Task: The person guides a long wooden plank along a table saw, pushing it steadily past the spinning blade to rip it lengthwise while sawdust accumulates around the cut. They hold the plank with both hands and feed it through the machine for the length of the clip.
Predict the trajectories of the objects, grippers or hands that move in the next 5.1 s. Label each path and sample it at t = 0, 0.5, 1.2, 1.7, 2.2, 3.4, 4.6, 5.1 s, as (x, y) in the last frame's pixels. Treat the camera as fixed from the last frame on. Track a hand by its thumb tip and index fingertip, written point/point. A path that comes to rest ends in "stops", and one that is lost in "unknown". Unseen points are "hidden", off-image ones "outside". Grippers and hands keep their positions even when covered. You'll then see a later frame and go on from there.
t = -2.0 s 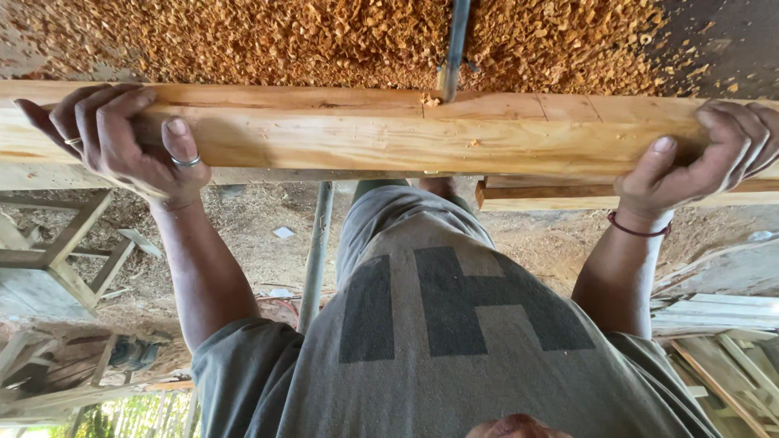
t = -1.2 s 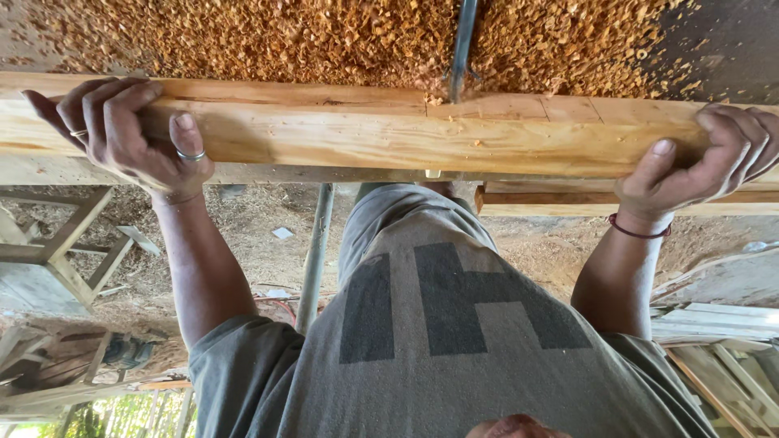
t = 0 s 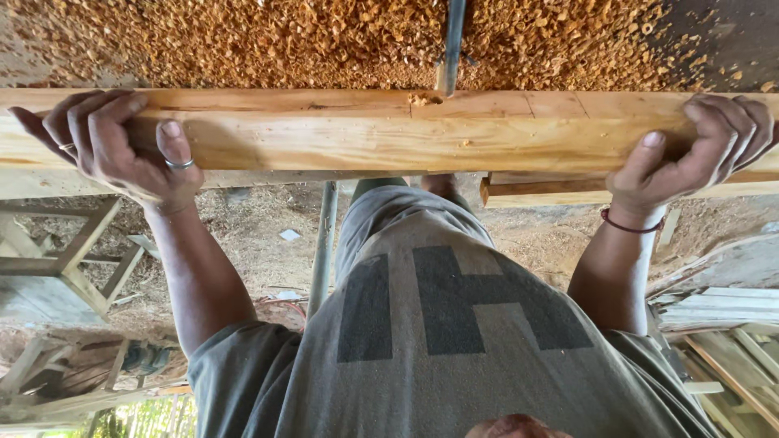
long wooden plank: (421, 130) (420, 126) (421, 116) (418, 98) (411, 128) (412, 123) (405, 131) (403, 126)
left hand: (165, 125)/(144, 112) (165, 121)/(139, 109) (160, 111)/(133, 98) (150, 100)/(126, 85) (159, 121)/(134, 108) (165, 119)/(133, 108) (158, 127)/(131, 110) (155, 120)/(126, 105)
right hand: (655, 127)/(683, 110) (660, 121)/(687, 104) (673, 106)/(699, 86) (689, 77)/(718, 55) (650, 123)/(670, 106) (655, 115)/(679, 98) (639, 128)/(660, 111) (644, 116)/(665, 99)

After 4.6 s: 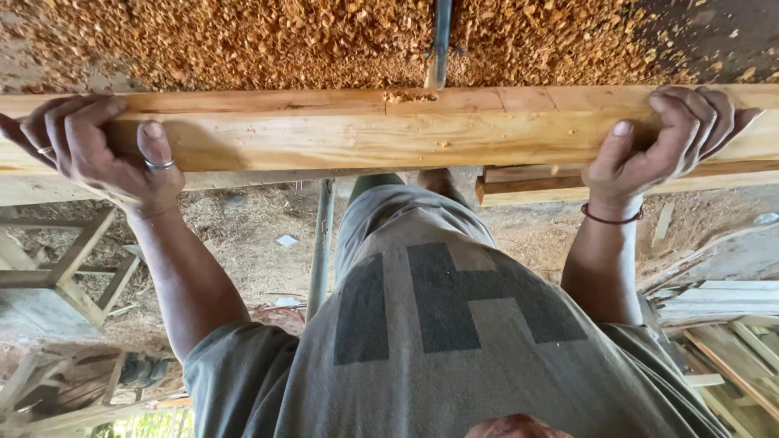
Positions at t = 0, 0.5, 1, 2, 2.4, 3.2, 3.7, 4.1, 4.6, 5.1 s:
long wooden plank: (397, 128) (395, 123) (396, 120) (395, 109) (389, 125) (385, 118) (386, 111) (385, 91) (378, 125) (376, 123)
left hand: (150, 130)/(122, 114) (146, 122)/(117, 109) (145, 126)/(117, 110) (140, 113)/(112, 102) (141, 123)/(115, 111) (141, 119)/(108, 107) (136, 115)/(105, 104) (121, 97)/(90, 80) (137, 128)/(105, 113) (134, 117)/(99, 111)
right hand: (627, 118)/(646, 102) (631, 106)/(651, 90) (633, 104)/(654, 86) (645, 87)/(668, 67) (619, 112)/(640, 95) (620, 102)/(640, 86) (630, 91)/(647, 75) (647, 64)/(668, 41) (610, 113)/(628, 97) (610, 107)/(630, 89)

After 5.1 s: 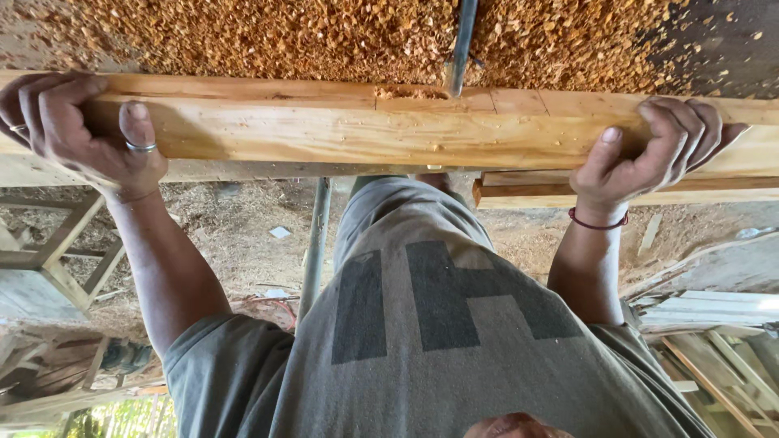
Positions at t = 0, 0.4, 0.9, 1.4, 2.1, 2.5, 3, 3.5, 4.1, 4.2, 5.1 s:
long wooden plank: (385, 124) (384, 121) (383, 113) (383, 96) (375, 121) (373, 119) (373, 116) (373, 116) (372, 102) (372, 97) (365, 130)
left hand: (139, 102)/(102, 93) (137, 103)/(99, 93) (132, 96)/(96, 85) (117, 77)/(84, 66) (130, 105)/(96, 89) (129, 101)/(94, 87) (128, 96)/(94, 86) (127, 98)/(90, 86) (110, 86)/(78, 68) (115, 90)/(83, 78) (184, 122)/(157, 98)
right hand: (615, 124)/(635, 108) (617, 119)/(635, 106) (621, 111)/(642, 97) (636, 84)/(661, 68) (603, 124)/(626, 110) (605, 122)/(624, 108) (605, 117)/(626, 104) (609, 114)/(630, 101) (621, 96)/(645, 79) (628, 86)/(651, 72) (655, 144)/(670, 123)

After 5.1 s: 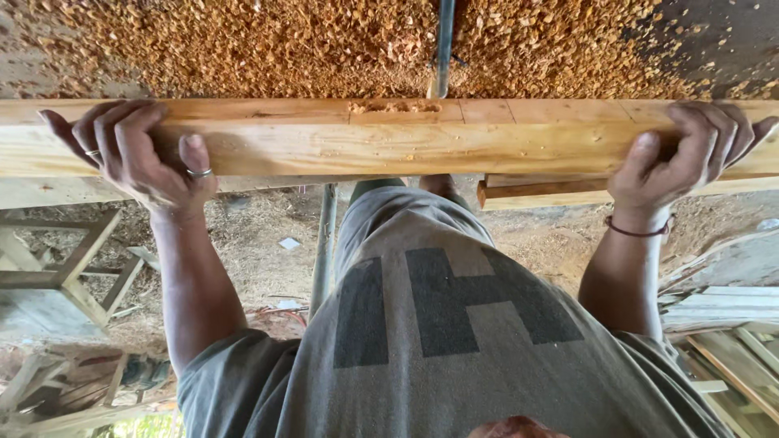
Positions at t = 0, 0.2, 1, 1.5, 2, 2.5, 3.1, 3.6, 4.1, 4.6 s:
long wooden plank: (360, 136) (348, 134) (342, 128) (342, 126) (339, 108) (339, 104) (345, 134) (349, 128) stops
left hand: (185, 139)/(161, 118) (168, 133)/(146, 116) (167, 131)/(137, 114) (167, 136)/(136, 111) (157, 133)/(129, 98) (156, 114)/(128, 89) (179, 137)/(145, 115) stops
right hand: (652, 133)/(667, 112) (649, 129)/(659, 112) (654, 119)/(663, 100) (658, 115)/(666, 98) (678, 92)/(684, 66) (671, 89)/(683, 76) (646, 129)/(656, 115) (656, 116)/(665, 104) (658, 113)/(669, 105) (662, 109)/(673, 99)

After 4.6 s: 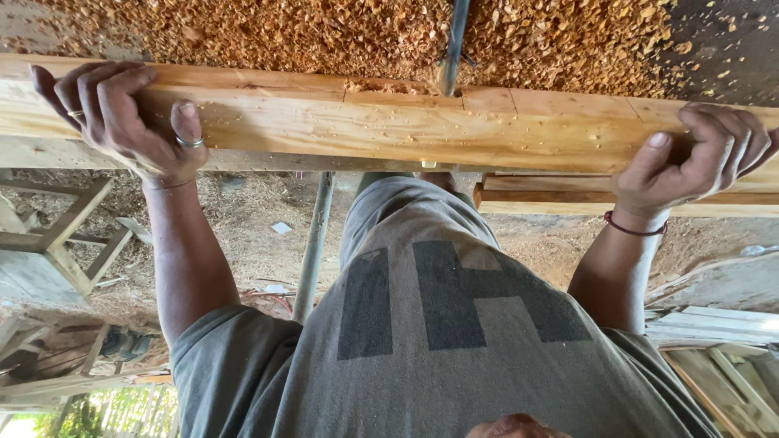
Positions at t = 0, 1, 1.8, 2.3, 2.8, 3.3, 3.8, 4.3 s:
long wooden plank: (354, 117) (354, 112) (354, 97) (348, 119) (348, 104) (347, 101) (362, 111) (375, 111)
left hand: (181, 109)/(149, 84) (180, 113)/(152, 84) (173, 101)/(142, 70) (180, 104)/(146, 82) (167, 92)/(139, 68) (169, 89)/(141, 66) (195, 103)/(165, 79) (213, 96)/(187, 78)
right hand: (664, 128)/(676, 119) (672, 118)/(685, 105) (695, 88)/(720, 72) (655, 121)/(674, 112) (669, 104)/(693, 93) (681, 91)/(704, 79) (676, 114)/(693, 104) (671, 109)/(687, 102)

